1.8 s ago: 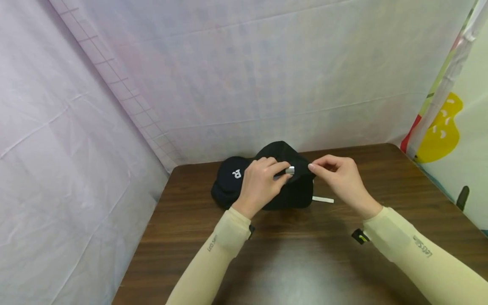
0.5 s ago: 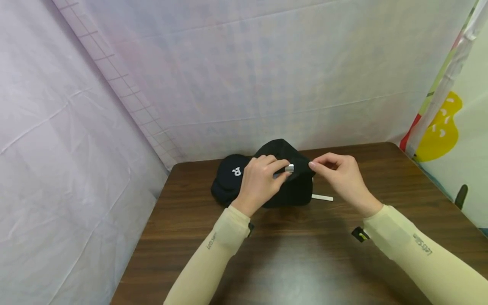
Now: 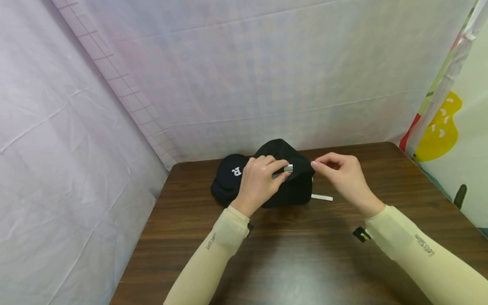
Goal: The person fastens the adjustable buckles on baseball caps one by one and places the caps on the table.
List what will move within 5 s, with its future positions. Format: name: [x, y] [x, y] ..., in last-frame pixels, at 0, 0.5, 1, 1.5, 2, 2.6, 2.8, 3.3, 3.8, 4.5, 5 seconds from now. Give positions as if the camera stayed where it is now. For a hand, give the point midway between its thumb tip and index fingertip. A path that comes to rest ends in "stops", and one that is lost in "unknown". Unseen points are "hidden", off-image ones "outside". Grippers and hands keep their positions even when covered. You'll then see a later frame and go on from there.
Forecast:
right hand: [310, 165] [310, 165] [310, 165] [310, 164] [311, 165] [311, 165] [311, 166] [313, 166] [314, 168] [313, 171] [311, 174]

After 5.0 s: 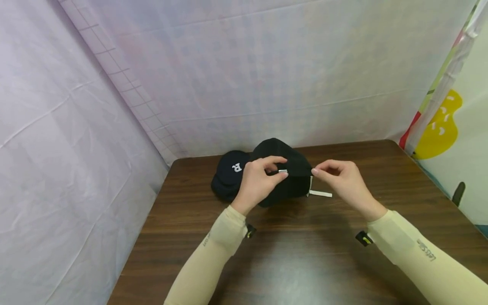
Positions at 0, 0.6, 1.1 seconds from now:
right hand: [311, 171] [312, 166] [309, 130]

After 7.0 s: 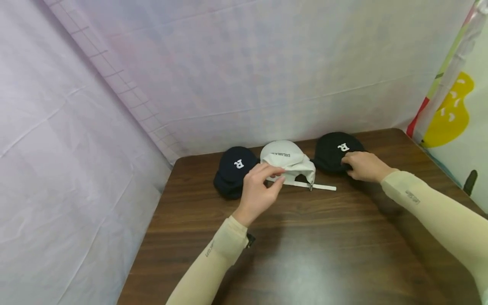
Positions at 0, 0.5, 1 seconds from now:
right hand: [343, 169] [334, 162] [309, 144]

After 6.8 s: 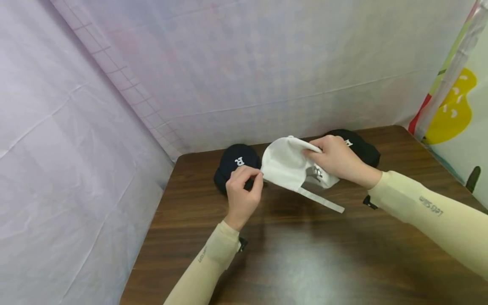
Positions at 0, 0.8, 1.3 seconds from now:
left hand: [260, 174] [281, 180] [304, 195]

